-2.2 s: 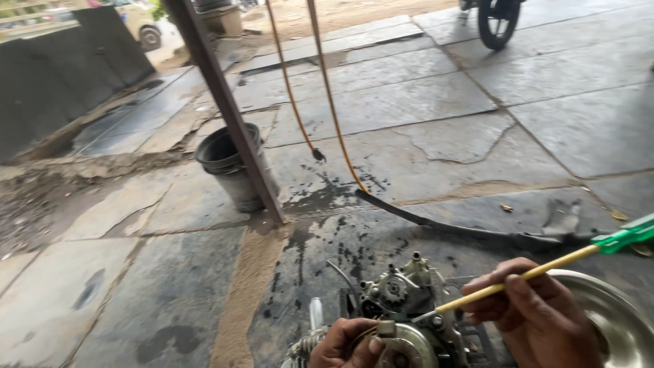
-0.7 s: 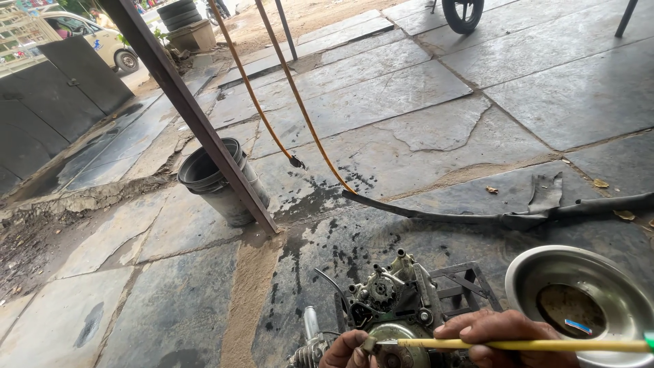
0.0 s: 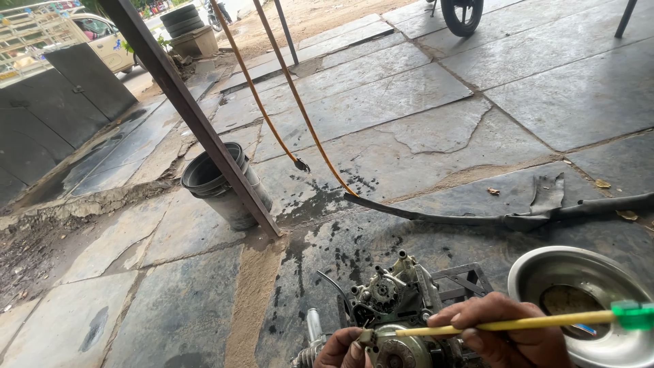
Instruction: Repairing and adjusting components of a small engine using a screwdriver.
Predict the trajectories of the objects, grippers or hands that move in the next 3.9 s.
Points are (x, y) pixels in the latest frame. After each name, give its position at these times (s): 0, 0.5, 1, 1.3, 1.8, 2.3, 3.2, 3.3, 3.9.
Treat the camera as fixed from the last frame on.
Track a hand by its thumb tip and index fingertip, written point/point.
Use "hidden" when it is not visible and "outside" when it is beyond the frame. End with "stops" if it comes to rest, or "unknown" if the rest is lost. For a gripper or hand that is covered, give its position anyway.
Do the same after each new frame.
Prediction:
yellow screwdriver with green handle: (531, 323) (530, 322) (536, 333) (535, 346) (429, 362) (389, 366) (416, 363) (408, 363) (402, 365)
left hand: (357, 343)/(363, 331) (357, 343)/(364, 335) (359, 345)/(365, 336) (362, 346)/(367, 337) (351, 348)/(359, 338) (346, 348)/(353, 337) (344, 347)/(350, 336) (347, 347)/(353, 338) (348, 348)/(356, 340)
right hand: (468, 336)/(462, 325) (478, 335)/(469, 324) (476, 337)/(472, 332) (472, 341)/(471, 334) (585, 334)/(563, 296) (623, 269)/(606, 249) (600, 348)/(578, 323) (560, 365)/(540, 342) outside/(448, 360)

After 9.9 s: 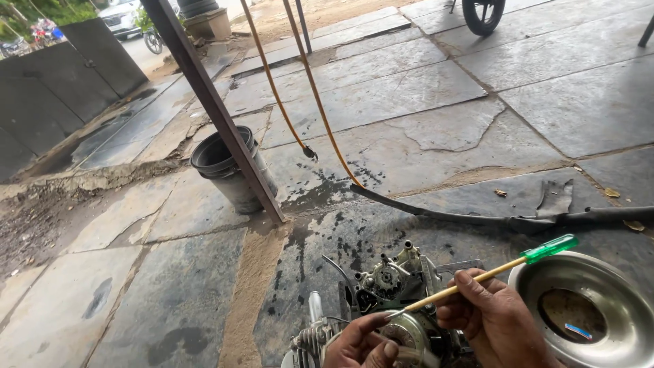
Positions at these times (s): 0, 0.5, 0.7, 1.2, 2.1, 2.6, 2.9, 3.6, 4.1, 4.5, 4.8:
yellow screwdriver with green handle: (488, 274) (493, 277) (499, 274) (487, 291) (484, 339) outside outside (471, 258) (456, 270) (463, 269) (474, 317)
small pickup coil with colored wires: (383, 346) (389, 354) (394, 356) (390, 364) hidden hidden hidden outside stops
left hand: (391, 340)/(386, 320) (373, 334)/(375, 331) (362, 341)/(365, 347) (358, 335)/(343, 312) outside outside outside outside (358, 346)/(361, 321) (361, 347)/(350, 311) (359, 348)/(342, 309)
right hand: (468, 275)/(454, 286) (458, 287)/(451, 293) (462, 289)/(452, 297) (433, 316)/(432, 316) (417, 341)/(408, 326) (412, 354)/(401, 344) (395, 362)/(387, 348) (431, 285)/(423, 286) (437, 287)/(425, 285) (436, 293)/(423, 289) (419, 323)/(409, 319)

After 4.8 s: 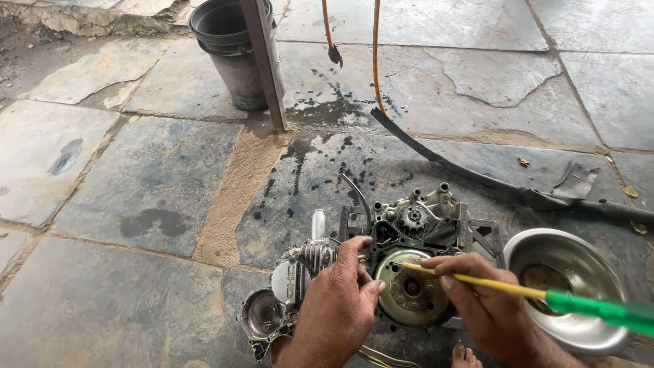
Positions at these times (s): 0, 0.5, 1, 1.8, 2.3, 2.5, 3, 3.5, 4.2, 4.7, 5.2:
yellow screwdriver with green handle: (521, 290) (442, 332) (488, 208) (526, 260) (493, 230) (486, 196) (548, 235) (594, 268) (523, 331) (490, 324) (503, 278)
left hand: (378, 285)/(366, 241) (377, 282)/(358, 230) (375, 284)/(359, 233) (375, 274)/(369, 231) (376, 277)/(368, 231) (377, 279)/(368, 235) (399, 279)/(401, 247) (408, 298)/(403, 259) (384, 350)/(360, 277) (381, 365)/(361, 281) (382, 366)/(362, 278)
right hand: (449, 278)/(439, 270) (416, 303)/(411, 291) (457, 224)/(448, 223) (446, 262)/(438, 260) (426, 252)/(422, 248) (451, 214)/(445, 212) (489, 256)/(474, 246) (497, 296)/(486, 289) (465, 306)/(458, 287) (443, 315)/(435, 294) (413, 273)/(422, 273)

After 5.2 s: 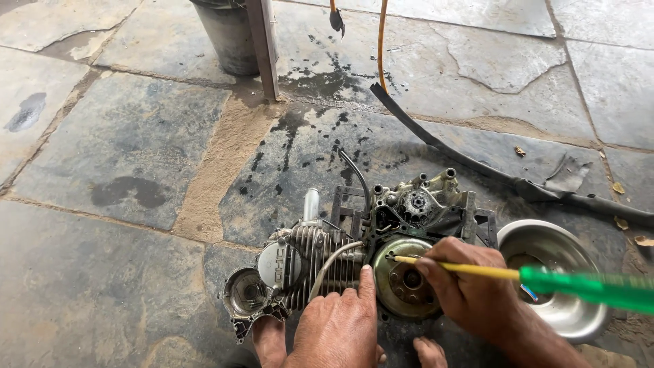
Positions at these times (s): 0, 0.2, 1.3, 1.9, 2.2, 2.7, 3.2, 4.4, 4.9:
yellow screwdriver with green handle: (516, 275) (511, 257) (511, 247) (432, 244) (429, 234) (443, 227) (446, 216) (451, 218) (421, 244)
left hand: (377, 359)/(359, 266) (381, 359)/(357, 264) (409, 342)/(368, 255) (442, 276)/(450, 232) (443, 240)/(455, 219) (453, 239)/(458, 183) (440, 235)/(442, 179) (454, 240)/(448, 218) (453, 243)/(451, 223)
right hand: (417, 265)/(427, 265) (410, 242)/(437, 266) (428, 254)/(421, 233) (390, 249)/(413, 255) (416, 257)/(413, 263) (419, 252)/(414, 257) (420, 248)/(415, 249) (420, 240)/(422, 234) (437, 253)/(416, 242)

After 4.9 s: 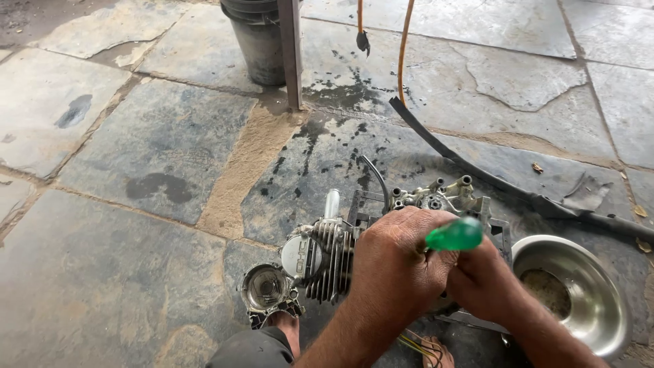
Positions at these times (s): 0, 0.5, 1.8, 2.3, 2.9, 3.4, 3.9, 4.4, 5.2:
yellow screwdriver with green handle: (429, 243) (445, 228) (518, 273) (430, 222) (415, 218) (402, 223) (392, 230) (388, 234) (394, 248)
left hand: (458, 240)/(457, 223) (476, 255)/(455, 211) (375, 301)/(360, 281) (448, 250)/(419, 211) (467, 215)/(445, 208) (450, 205)/(434, 191) (443, 214)/(419, 194) (442, 220)/(414, 197) (455, 234)/(423, 204)
right hand: (445, 256)/(425, 244) (419, 249)/(423, 241) (431, 268)/(427, 248) (401, 244)/(410, 238) (406, 240)/(410, 242) (394, 247)/(399, 244) (382, 244)/(385, 244) (384, 251)/(381, 249) (389, 249)/(387, 251)

